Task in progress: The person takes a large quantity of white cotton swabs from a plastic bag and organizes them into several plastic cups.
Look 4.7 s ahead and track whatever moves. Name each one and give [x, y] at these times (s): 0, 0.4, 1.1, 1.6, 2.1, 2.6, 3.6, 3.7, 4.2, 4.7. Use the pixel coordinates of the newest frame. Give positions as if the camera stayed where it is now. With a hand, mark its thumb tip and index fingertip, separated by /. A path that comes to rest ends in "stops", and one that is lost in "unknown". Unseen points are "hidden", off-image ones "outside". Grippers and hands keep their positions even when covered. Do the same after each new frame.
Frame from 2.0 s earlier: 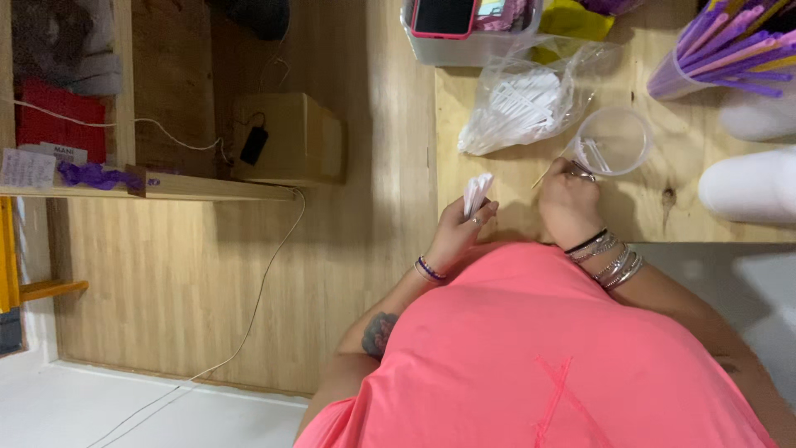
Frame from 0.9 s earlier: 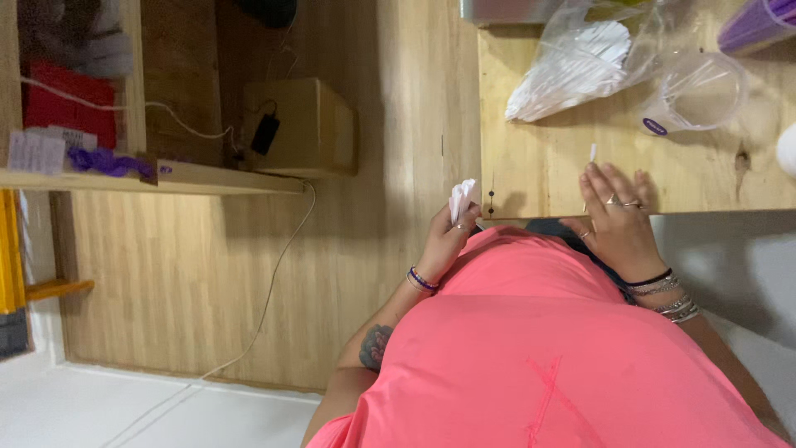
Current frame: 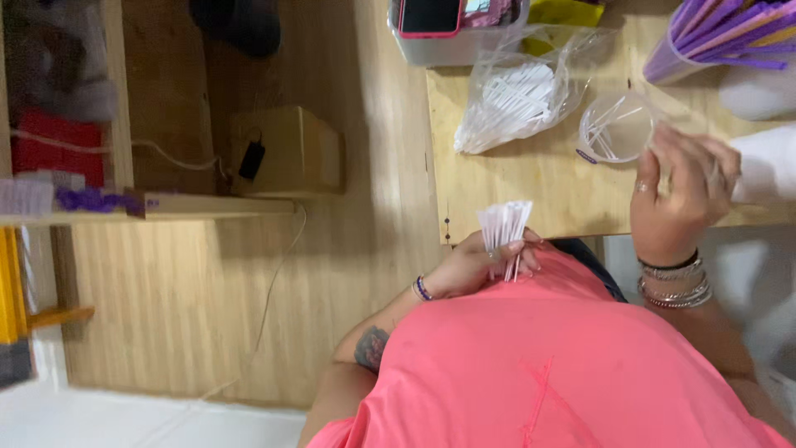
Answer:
bunch of white swabs: [504, 229] [539, 204] [543, 208] [554, 204] [554, 202] stops
left hand: [518, 242]/[536, 243] [554, 216]/[547, 250] [554, 215]/[554, 243] [563, 213]/[570, 221] [563, 212]/[562, 229] [556, 211]/[567, 213] [565, 208]/[565, 206] [564, 206]/[564, 205] [569, 207]/[566, 207] [559, 214]/[564, 220]
right hand: [647, 154]/[660, 139] [560, 240]/[556, 212] [659, 136]/[680, 137] [630, 194]/[627, 203] [620, 199]/[611, 188] [620, 190]/[630, 180] [574, 196]/[573, 209] [582, 186]/[581, 200] [556, 208]/[565, 214] [569, 191]/[575, 203]

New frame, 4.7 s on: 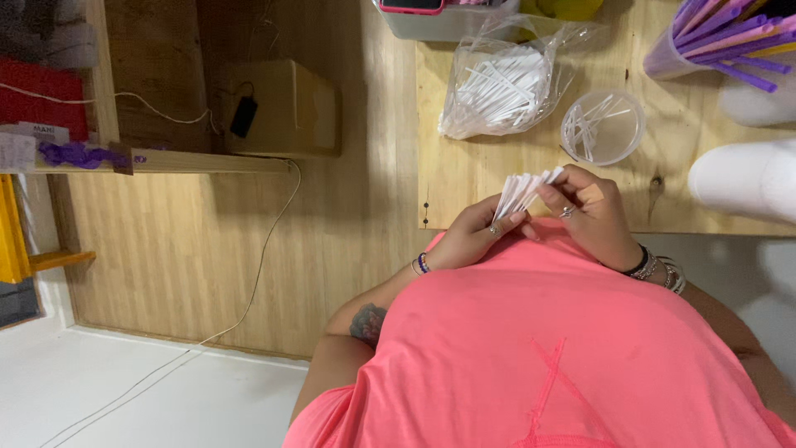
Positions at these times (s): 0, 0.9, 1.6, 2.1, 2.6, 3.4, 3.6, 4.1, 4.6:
bunch of white swabs: [519, 197] [516, 191] [504, 187] [513, 192] [511, 189] [513, 192] [514, 188] [516, 194] [519, 196]
left hand: [525, 214]/[530, 220] [526, 205]/[525, 215] [510, 197]/[518, 213] [520, 205]/[527, 222] [518, 202]/[525, 219] [522, 203]/[524, 225] [520, 202]/[524, 224] [522, 206]/[528, 226] [524, 213]/[526, 232]
right hand: [540, 190]/[545, 203] [527, 191]/[533, 196] [560, 169]/[549, 181] [537, 187]/[536, 198] [539, 182]/[539, 195] [543, 181]/[541, 201] [547, 176]/[547, 195] [520, 193]/[522, 212] [528, 198]/[528, 204]

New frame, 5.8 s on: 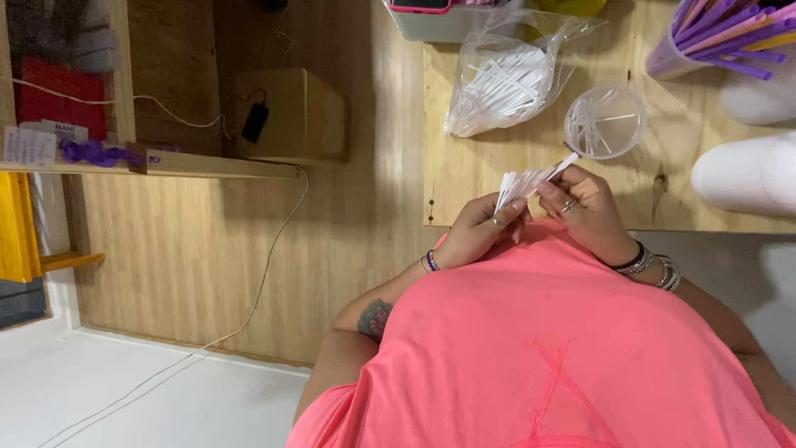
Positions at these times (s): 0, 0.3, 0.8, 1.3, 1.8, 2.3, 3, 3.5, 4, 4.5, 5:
bunch of white swabs: [517, 189] [515, 186] [517, 188] [502, 186] [490, 211] [457, 220] [468, 204] [493, 184] [499, 189] [505, 201] [482, 178]
left hand: [523, 201]/[531, 222] [520, 198]/[527, 218] [528, 198]/[528, 220] [507, 199]/[506, 220] [497, 224]/[492, 250] [460, 234]/[468, 249] [476, 216]/[485, 234] [502, 200]/[510, 216] [509, 199]/[513, 222] [512, 208]/[514, 232] [497, 188]/[507, 202]
right hand: [536, 182]/[537, 195] [557, 169]/[555, 183] [536, 183]/[538, 204] [543, 176]/[536, 193] [499, 214]/[501, 215] [487, 209]/[490, 224] [498, 205]/[495, 210] [522, 186]/[514, 191] [516, 186]/[516, 195] [543, 183]/[545, 195] [576, 162]/[559, 171]

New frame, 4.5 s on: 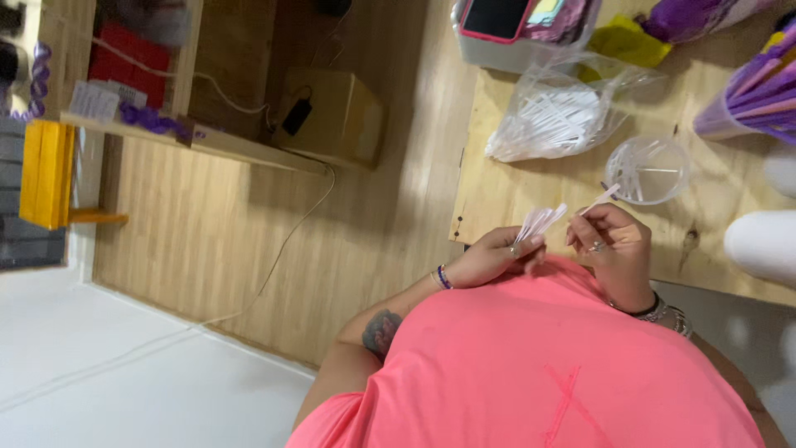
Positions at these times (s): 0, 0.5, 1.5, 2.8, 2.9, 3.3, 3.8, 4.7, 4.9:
bunch of white swabs: [535, 227] [516, 201] [549, 212] [546, 210] [539, 202] [546, 216] [543, 212] [549, 213] [553, 213]
left hand: [541, 235]/[539, 259] [528, 213]/[536, 228] [554, 227]/[558, 251] [550, 221]/[558, 241] [544, 215]/[556, 232] [554, 224]/[550, 253] [551, 222]/[551, 249] [556, 224]/[560, 250] [558, 224]/[555, 256]
right hand: [575, 216]/[575, 229] [611, 202]/[592, 207] [563, 223]/[561, 227] [572, 212]/[571, 219] [587, 201]/[585, 209] [557, 223]/[557, 222] [556, 217]/[557, 221] stops

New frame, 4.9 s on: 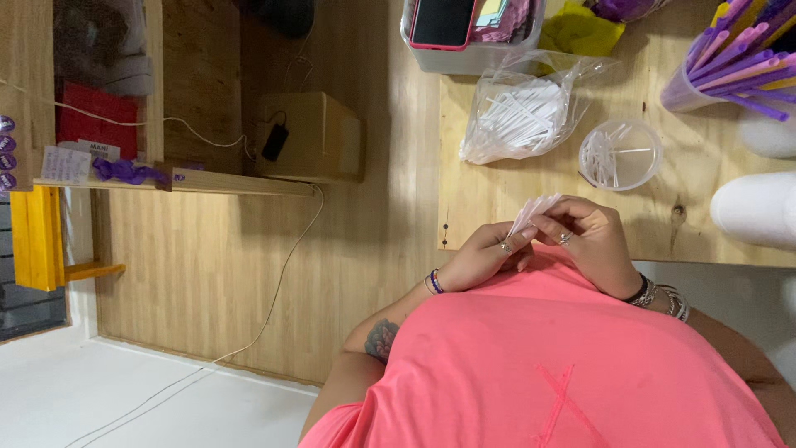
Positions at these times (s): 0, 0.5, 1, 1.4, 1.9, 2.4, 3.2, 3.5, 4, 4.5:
bunch of white swabs: [527, 215] [516, 212] [526, 219] [515, 217] [524, 219] [512, 215] [512, 213] [513, 214] [510, 210] [517, 218]
left hand: [535, 226]/[538, 258] [525, 222]/[541, 242] [534, 229]/[536, 256] [524, 226]/[540, 243] [526, 230]/[531, 261] [523, 225]/[536, 245] [525, 220]/[533, 244] [525, 220]/[532, 245] [522, 220]/[535, 241] [533, 224]/[535, 255]
right hand: [535, 215]/[539, 220] [578, 191]/[566, 195] [532, 220]/[535, 227] [603, 179]/[586, 190] [523, 224]/[529, 230] [554, 204]/[549, 216] [531, 221]/[535, 210] [536, 212]/[539, 220] [564, 197]/[549, 202] [533, 214]/[534, 217]

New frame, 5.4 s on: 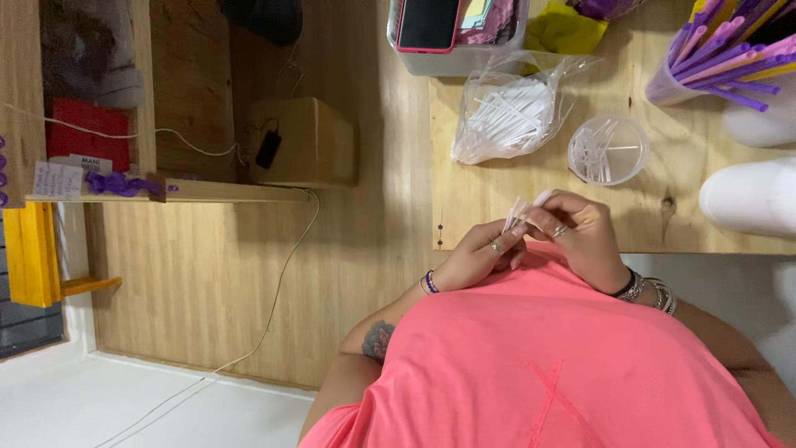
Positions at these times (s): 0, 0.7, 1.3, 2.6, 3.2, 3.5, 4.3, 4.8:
left hand: [522, 226]/[525, 256] [517, 218]/[533, 236] [525, 228]/[533, 249] [523, 223]/[530, 249] [520, 217]/[533, 238] [518, 213]/[527, 238] [526, 222]/[525, 254] [526, 221]/[522, 247]
right hand: [527, 209]/[531, 218] [555, 197]/[552, 202] [528, 216]/[528, 218] [527, 212]/[534, 219] [526, 215]/[528, 219] [531, 210]/[529, 212] [524, 216]/[522, 211] [537, 206]/[538, 209]

